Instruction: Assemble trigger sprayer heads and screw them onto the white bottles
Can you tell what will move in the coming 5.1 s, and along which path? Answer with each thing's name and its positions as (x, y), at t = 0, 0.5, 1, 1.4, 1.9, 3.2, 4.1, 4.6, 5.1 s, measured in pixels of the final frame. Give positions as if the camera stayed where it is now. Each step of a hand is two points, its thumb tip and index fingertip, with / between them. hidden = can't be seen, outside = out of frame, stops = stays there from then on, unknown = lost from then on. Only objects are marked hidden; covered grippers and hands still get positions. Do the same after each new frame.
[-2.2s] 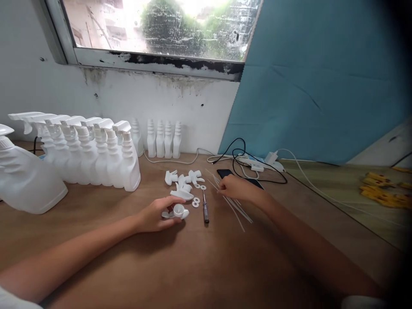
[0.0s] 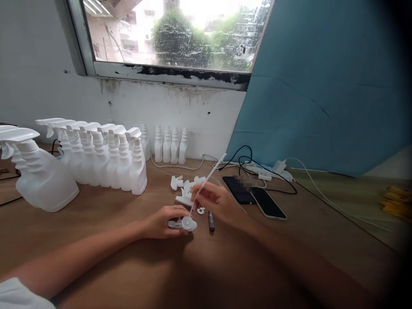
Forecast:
thin plastic dip tube: (207, 180) (207, 194) (206, 203) (204, 188) (208, 186) stops
right hand: (197, 197)/(194, 197) (190, 213)/(189, 219) stops

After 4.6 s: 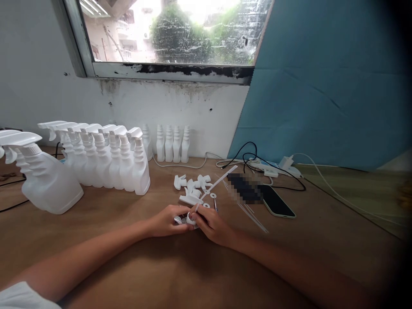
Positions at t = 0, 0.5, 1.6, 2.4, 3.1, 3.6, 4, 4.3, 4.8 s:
white trigger sprayer head: (186, 221) (186, 220) (186, 220) (186, 221) (217, 269) (222, 265) (221, 263) (221, 263) (282, 246)
thin plastic dip tube: (214, 185) (214, 186) (213, 186) (213, 187) (211, 200) (223, 201) (218, 209) (219, 210) (232, 184)
white plastic bottle: (185, 145) (185, 145) (185, 145) (185, 145) (188, 142) (187, 142) (207, 136) (200, 167) (194, 194)
left hand: (192, 228)/(194, 221) (192, 228)/(194, 221) (193, 228)/(195, 221) (192, 228)/(196, 218) (194, 150)/(194, 142) (194, 145)/(192, 137) (211, 141)/(208, 128) (199, 177)/(203, 164) (189, 205)/(197, 194)
right hand: (193, 215)/(194, 221) (194, 215)/(194, 221) (193, 215)/(193, 220) (194, 216)/(194, 221) (213, 238)/(221, 251) (217, 235)/(230, 245) (230, 237)/(222, 238) (245, 264)/(214, 253) (272, 224)/(262, 231)

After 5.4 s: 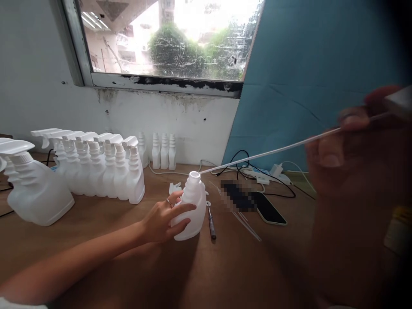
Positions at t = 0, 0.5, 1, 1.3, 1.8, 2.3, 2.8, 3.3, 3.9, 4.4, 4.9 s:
white trigger sprayer head: (400, 103) (359, 39) (211, 140) (186, 171) (195, 167) (194, 168) (194, 168) (194, 169) (194, 168) (201, 172) (199, 170)
thin plastic dip tube: (283, 148) (249, 130) (199, 167) hidden hidden hidden hidden hidden hidden hidden hidden
white plastic bottle: (191, 209) (190, 208) (190, 209) (190, 214) (189, 214) (188, 216) (187, 217) (187, 217) (188, 217) (197, 221) (195, 219)
left hand: (184, 220)/(193, 208) (185, 221)/(193, 209) (185, 223)/(192, 208) (186, 212)/(174, 182) (196, 169)/(199, 160) (195, 169)/(199, 164) (194, 170)/(198, 165) (195, 171)/(198, 166) (195, 167)/(198, 162) (158, 139)/(163, 138) (182, 213)/(179, 210)
right hand: outside/(377, 93) (351, 54)/(317, 62) (199, 155)/(199, 154) (187, 183)/(193, 174) (199, 181)/(191, 184) (191, 185)/(187, 180) (191, 185)/(186, 176) (192, 184)/(187, 181) (190, 186)/(186, 183) (199, 196)/(189, 191) (191, 192)/(181, 178)

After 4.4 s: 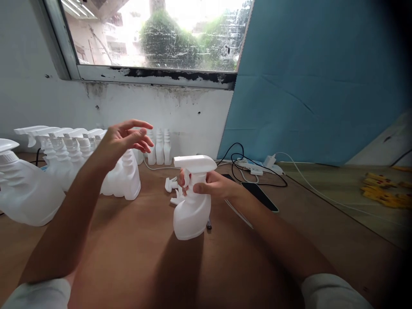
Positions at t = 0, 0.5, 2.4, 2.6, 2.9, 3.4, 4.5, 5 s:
white trigger sprayer head: (195, 166) (193, 163) (17, 152) stops
white plastic bottle: (192, 213) (190, 211) (40, 196) stops
white trigger sprayer head: hidden hidden (186, 203) (179, 219) (181, 219) (179, 220) (178, 219) (177, 223)
left hand: (149, 133)/(155, 131) (176, 206)/(174, 203) unknown
right hand: (192, 188)/(183, 184) (184, 185)/(174, 172) (190, 208)/(190, 203) (187, 225)/(186, 219) (191, 225)/(186, 220) (197, 208)/(194, 208) (187, 225)/(183, 222) (186, 223)/(184, 222)

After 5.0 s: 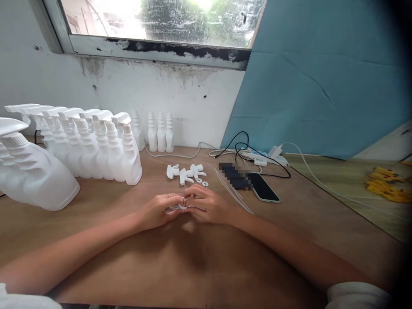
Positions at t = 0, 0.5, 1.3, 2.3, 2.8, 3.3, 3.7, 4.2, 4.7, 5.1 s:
thin plastic dip tube: hidden hidden hidden (231, 191) (211, 164) (211, 166) (213, 165) (212, 167) (203, 164) (191, 162)
left hand: (182, 212)/(185, 208) (180, 211)/(184, 205) (181, 211)/(184, 204) (181, 211)/(183, 196) (182, 214)/(186, 200) (181, 215)/(187, 199) (182, 214)/(187, 198) (181, 214)/(187, 199) (182, 214)/(187, 199) (182, 213)/(187, 202)
right hand: (188, 208)/(186, 207) (188, 207)/(185, 206) (188, 207)/(185, 207) (231, 194)/(235, 194) (196, 185)/(193, 189) (197, 191)/(192, 194) (198, 188)/(192, 191) (199, 192)/(193, 198) (192, 195)/(189, 197) (186, 198)/(188, 204)

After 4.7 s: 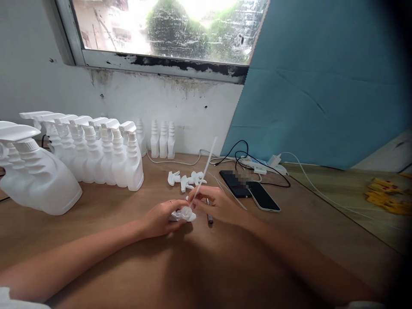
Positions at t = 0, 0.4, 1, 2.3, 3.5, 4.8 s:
white trigger sprayer head: (184, 215) (184, 216) (183, 213) (183, 216) (249, 158) (345, 125)
thin plastic dip tube: (205, 173) (193, 169) (190, 169) (195, 176) (256, 132) (252, 139)
white plastic bottle: (171, 141) (171, 141) (171, 141) (171, 141) (172, 139) (188, 137)
left hand: (183, 222)/(189, 206) (184, 221)/(188, 209) (184, 221)/(189, 210) (184, 222)/(189, 211) (186, 138)/(182, 128) (192, 143)/(193, 128)
right hand: (194, 202)/(191, 204) (188, 206)/(190, 211) (187, 205)/(186, 214) (188, 206)/(188, 213) (249, 162)/(246, 152) (313, 133)/(320, 129)

